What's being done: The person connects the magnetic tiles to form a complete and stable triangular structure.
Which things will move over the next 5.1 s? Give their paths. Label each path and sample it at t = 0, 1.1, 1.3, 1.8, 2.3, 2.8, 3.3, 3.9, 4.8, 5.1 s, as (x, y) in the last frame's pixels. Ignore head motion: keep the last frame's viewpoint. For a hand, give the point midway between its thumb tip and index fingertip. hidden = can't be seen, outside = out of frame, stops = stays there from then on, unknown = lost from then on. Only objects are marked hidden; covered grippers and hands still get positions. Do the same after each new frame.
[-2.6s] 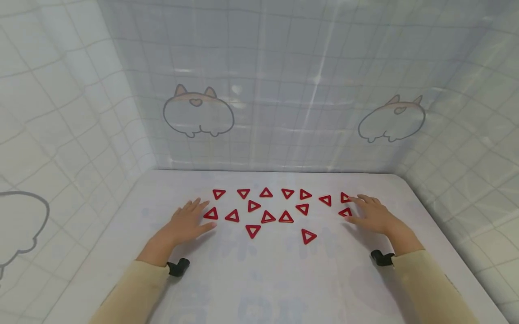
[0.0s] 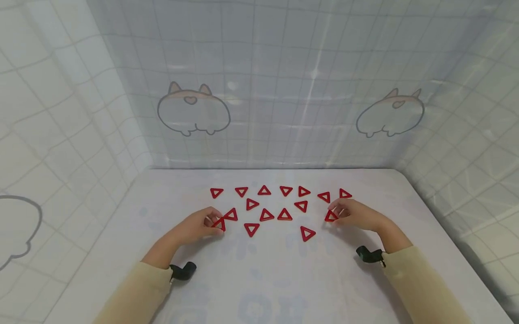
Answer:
red and yellow triangular magnetic tile: (220, 224) (261, 236) (264, 237) (270, 239) (272, 241) (273, 243) stops
red and yellow triangular magnetic tile: (331, 216) (293, 233) (290, 235) (285, 239) (283, 242) stops
left hand: (214, 227) (256, 240) (260, 241) (266, 244) (269, 246) (267, 246) (255, 235) (214, 196) (209, 195) (209, 197)
right hand: (325, 218) (287, 235) (284, 237) (279, 242) (277, 244) stops

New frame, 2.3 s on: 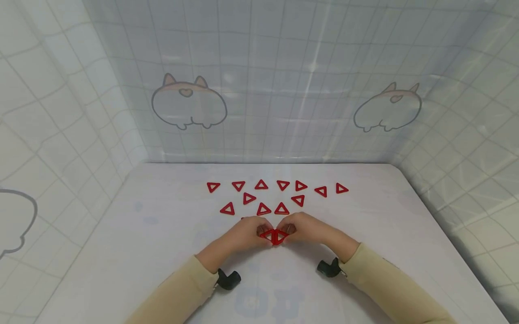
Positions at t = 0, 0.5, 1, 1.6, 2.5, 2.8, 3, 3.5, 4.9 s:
red and yellow triangular magnetic tile: (212, 186) (212, 186) (212, 186) (213, 187) (214, 188) (213, 189) (211, 190) (211, 195) (243, 229)
left hand: (265, 240) (263, 241) (252, 229) (211, 191) (206, 190) (206, 192) (205, 192) (206, 196) (239, 235)

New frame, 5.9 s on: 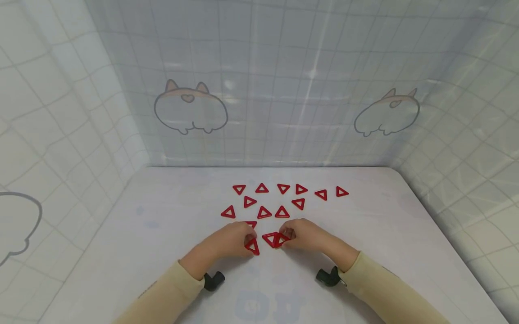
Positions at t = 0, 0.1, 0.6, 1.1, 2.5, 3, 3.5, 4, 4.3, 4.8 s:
red and yellow triangular magnetic tile: (253, 246) (254, 246) (259, 244) (262, 243) (267, 239) stops
left hand: (248, 251) (248, 252) (254, 249) (254, 248) (261, 239) (264, 241) stops
right hand: (274, 243) (274, 243) (274, 244) (274, 244) (269, 240) (268, 241) (278, 227) (312, 197) (327, 191) (334, 191)

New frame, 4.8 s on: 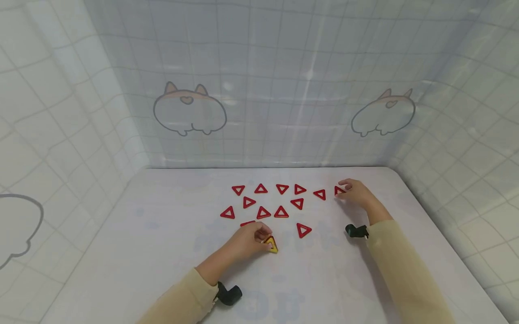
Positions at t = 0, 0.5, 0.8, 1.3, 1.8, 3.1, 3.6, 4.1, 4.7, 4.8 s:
red and yellow triangular magnetic tile: (339, 191) (340, 191) (340, 192) (328, 201) (310, 218) (284, 239) (281, 241) (276, 240) stops
right hand: (332, 190) (330, 192) (330, 194) (318, 204) (300, 220) (271, 243) stops

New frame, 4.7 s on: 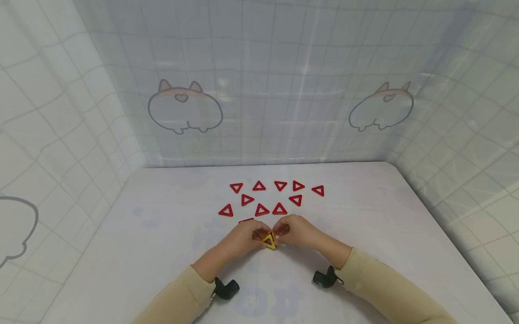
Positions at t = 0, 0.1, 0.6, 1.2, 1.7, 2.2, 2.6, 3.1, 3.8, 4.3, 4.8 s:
red and yellow triangular magnetic tile: (268, 239) (268, 239) (271, 239) (265, 235) (235, 212) (211, 196) (205, 194) stops
red and yellow triangular magnetic tile: (268, 240) (268, 240) (271, 240) (265, 235) (235, 212) (211, 196) (205, 194) stops
red and yellow triangular magnetic tile: (268, 238) (268, 238) (270, 239) (265, 235) (235, 212) (211, 196) (205, 194) stops
red and yellow triangular magnetic tile: (272, 239) (272, 239) (273, 239) (267, 234) (235, 211) (212, 196) (206, 194) stops
red triangular magnetic tile: (319, 190) (319, 190) (319, 190) (319, 190) (319, 190) (318, 189) (319, 190) (319, 192) (318, 195) (316, 201) (311, 208)
left hand: (262, 242) (262, 242) (266, 239) (261, 232) (229, 209) (204, 193) (198, 190) (198, 189) (222, 182) (230, 187) (231, 190)
right hand: (266, 240) (267, 240) (274, 235) (299, 206) (313, 192) (313, 191) (313, 192) (313, 195) (313, 198) (310, 204) (304, 212)

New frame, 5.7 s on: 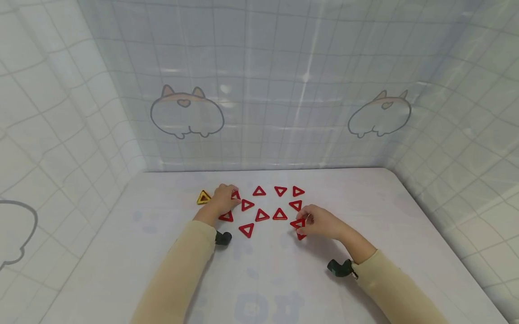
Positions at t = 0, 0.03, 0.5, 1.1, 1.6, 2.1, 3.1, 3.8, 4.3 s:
red triangular magnetic tile: (298, 224) (298, 225) (290, 231) (285, 237) (282, 240) (281, 240) (278, 247) stops
red triangular magnetic tile: (235, 195) (235, 195) (235, 202) (251, 231) (260, 246) (259, 249) (268, 249) stops
left hand: (231, 197) (231, 197) (232, 203) (248, 235) (258, 252) (256, 253) (263, 254) (265, 254) (256, 217)
right hand: (292, 228) (291, 229) (283, 236) (277, 244) (273, 247) (273, 244) (273, 249) stops

